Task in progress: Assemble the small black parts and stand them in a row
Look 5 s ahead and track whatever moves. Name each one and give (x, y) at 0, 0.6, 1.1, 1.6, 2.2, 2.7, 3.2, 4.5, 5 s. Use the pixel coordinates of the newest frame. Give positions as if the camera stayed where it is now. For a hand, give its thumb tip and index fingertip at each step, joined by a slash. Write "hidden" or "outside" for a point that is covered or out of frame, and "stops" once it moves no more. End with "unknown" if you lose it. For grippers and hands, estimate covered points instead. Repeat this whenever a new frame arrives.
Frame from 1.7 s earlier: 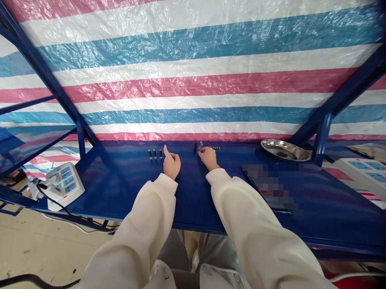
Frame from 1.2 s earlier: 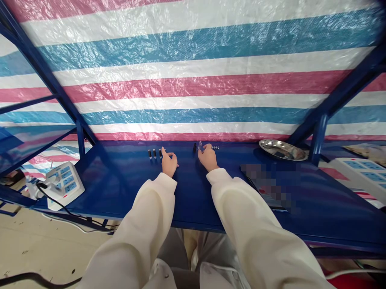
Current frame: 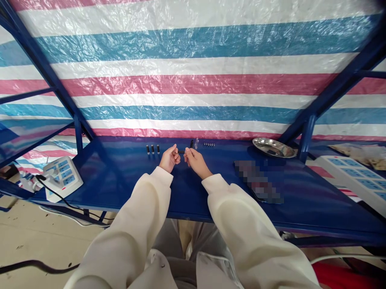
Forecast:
left hand: (177, 142)/(176, 152) (183, 147)/(180, 150) (183, 146)/(181, 151) (176, 143)/(173, 152) (177, 143)/(174, 150) (183, 147)/(178, 150) (180, 146)/(180, 153) (184, 154)/(186, 157) (181, 153)/(181, 148)
right hand: (186, 148)/(185, 157) (188, 147)/(189, 157) (189, 146)/(190, 156) (186, 150)/(186, 155) (184, 154)/(181, 152) (185, 151)/(184, 151) (180, 159)/(181, 161) (197, 151)/(196, 151) (195, 150)/(196, 152)

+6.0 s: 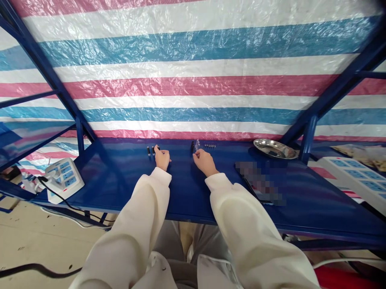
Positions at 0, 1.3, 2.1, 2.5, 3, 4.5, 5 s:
small black tube with clear tip: hidden (180, 151) (182, 152) (180, 152) (178, 154) (179, 158) (180, 159)
left hand: (167, 151)/(158, 144) (184, 149)/(182, 150) (179, 146)/(178, 155) (176, 144)/(176, 158) (176, 145)/(174, 158) (184, 154)/(182, 164) (185, 155)/(182, 165)
right hand: (195, 155)/(194, 156) (188, 149)/(188, 156) (187, 150)/(188, 157) (187, 151)/(186, 155) (183, 157)/(181, 156) (194, 154)/(194, 156) (193, 154)/(193, 155)

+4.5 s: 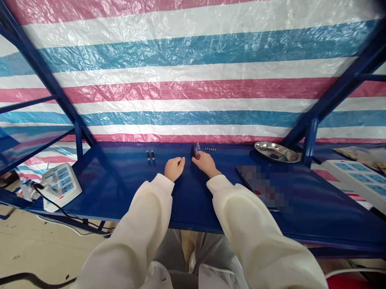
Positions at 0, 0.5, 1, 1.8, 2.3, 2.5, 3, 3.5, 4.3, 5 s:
small black tube with clear tip: (153, 155) (153, 155) (153, 155) (153, 155) (162, 155) (166, 155) (178, 155) (181, 155) (177, 157) (188, 160)
left hand: (184, 158)/(182, 168) (185, 159)/(182, 169) (185, 158)/(182, 169) (167, 153)/(150, 146) (164, 152)/(148, 147) (164, 151)/(154, 146) (173, 147)/(175, 151) (177, 148)/(177, 153) (184, 156)/(182, 156) (192, 161)/(191, 162)
right hand: (194, 158)/(195, 159) (193, 157)/(194, 158) (195, 159)/(195, 159) (196, 163)/(200, 159) (193, 162)/(193, 165) (192, 162)/(192, 165) (187, 158)/(185, 159) (186, 159)/(186, 161) (200, 162)/(199, 161) (198, 162)/(198, 162)

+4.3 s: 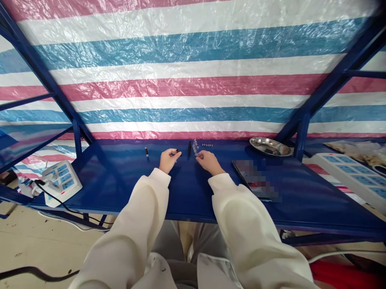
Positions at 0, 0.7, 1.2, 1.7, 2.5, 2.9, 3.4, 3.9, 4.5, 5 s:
small black tube with clear tip: (174, 153) (185, 157) (186, 157) hidden hidden hidden hidden hidden hidden hidden
small black tube with clear tip: (147, 152) (147, 152) (147, 152) (147, 152) (179, 151) (181, 152) (179, 151) (177, 152) (178, 153) (185, 159)
left hand: (181, 152)/(179, 152) (190, 158)/(189, 158) (191, 160)/(188, 160) (158, 148)/(144, 145) (176, 149)/(176, 148) (178, 151)/(180, 149) (177, 149)/(178, 149) (174, 147)/(173, 152) (181, 151)/(179, 152) (192, 160)/(190, 160)
right hand: (197, 158)/(196, 158) (196, 158)/(196, 158) (195, 158)/(196, 158) (193, 159)/(196, 164) (186, 152)/(187, 160) (184, 153)/(184, 160) (183, 154)/(184, 159) (182, 156)/(182, 158) (184, 163)/(184, 164) (197, 161)/(198, 163)

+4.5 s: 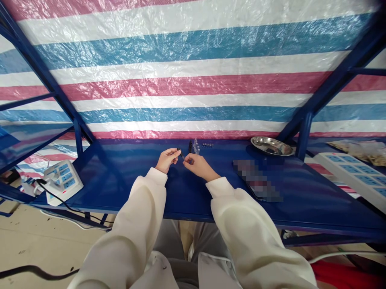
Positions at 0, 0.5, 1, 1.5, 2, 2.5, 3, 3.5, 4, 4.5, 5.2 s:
small black tube with clear tip: (179, 153) (186, 158) (185, 161) (185, 158) (185, 156) (186, 155) (187, 155) (188, 155) (188, 157) (188, 155) (152, 151)
left hand: (181, 151)/(180, 151) (192, 160)/(191, 159) (190, 163)/(187, 161) (187, 161)/(191, 155) (187, 155)/(188, 155) (186, 153)/(186, 153) (185, 152)/(185, 152) (187, 153)/(188, 151) (188, 156)/(189, 155) (189, 157)/(188, 157) (155, 152)/(155, 155)
right hand: (184, 163)/(185, 164) (198, 160)/(199, 162) (196, 163)/(198, 162) (196, 163)/(198, 161) (195, 162)/(196, 163) (192, 164)/(192, 164) (191, 164)/(191, 164) (191, 163)/(191, 163) (190, 162)/(191, 163) (189, 161)/(190, 163) (188, 156)/(184, 154)

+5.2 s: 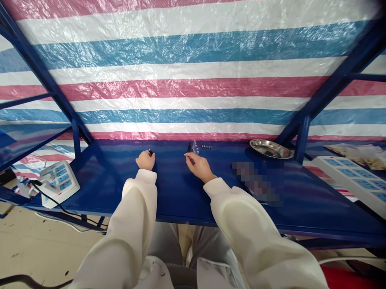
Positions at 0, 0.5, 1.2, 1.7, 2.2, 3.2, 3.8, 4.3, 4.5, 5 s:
small black tube with clear tip: hidden hidden hidden hidden (183, 156) (186, 159) (186, 161) (181, 162) (163, 150) (152, 153)
left hand: (154, 154)/(153, 157) (148, 156)/(148, 158) (186, 160)/(182, 145) (186, 162)/(187, 158) (180, 156)/(179, 155) (185, 159)/(187, 157) (184, 160)/(184, 160) (180, 159)/(183, 161) (162, 148)/(162, 149) (151, 151)/(152, 150)
right hand: (187, 159)/(183, 156) (191, 156)/(188, 153) (195, 161)/(199, 160) (195, 160)/(197, 159) (194, 160)/(195, 161) (188, 165)/(188, 166) (188, 165)/(189, 167) (183, 165)/(182, 163) stops

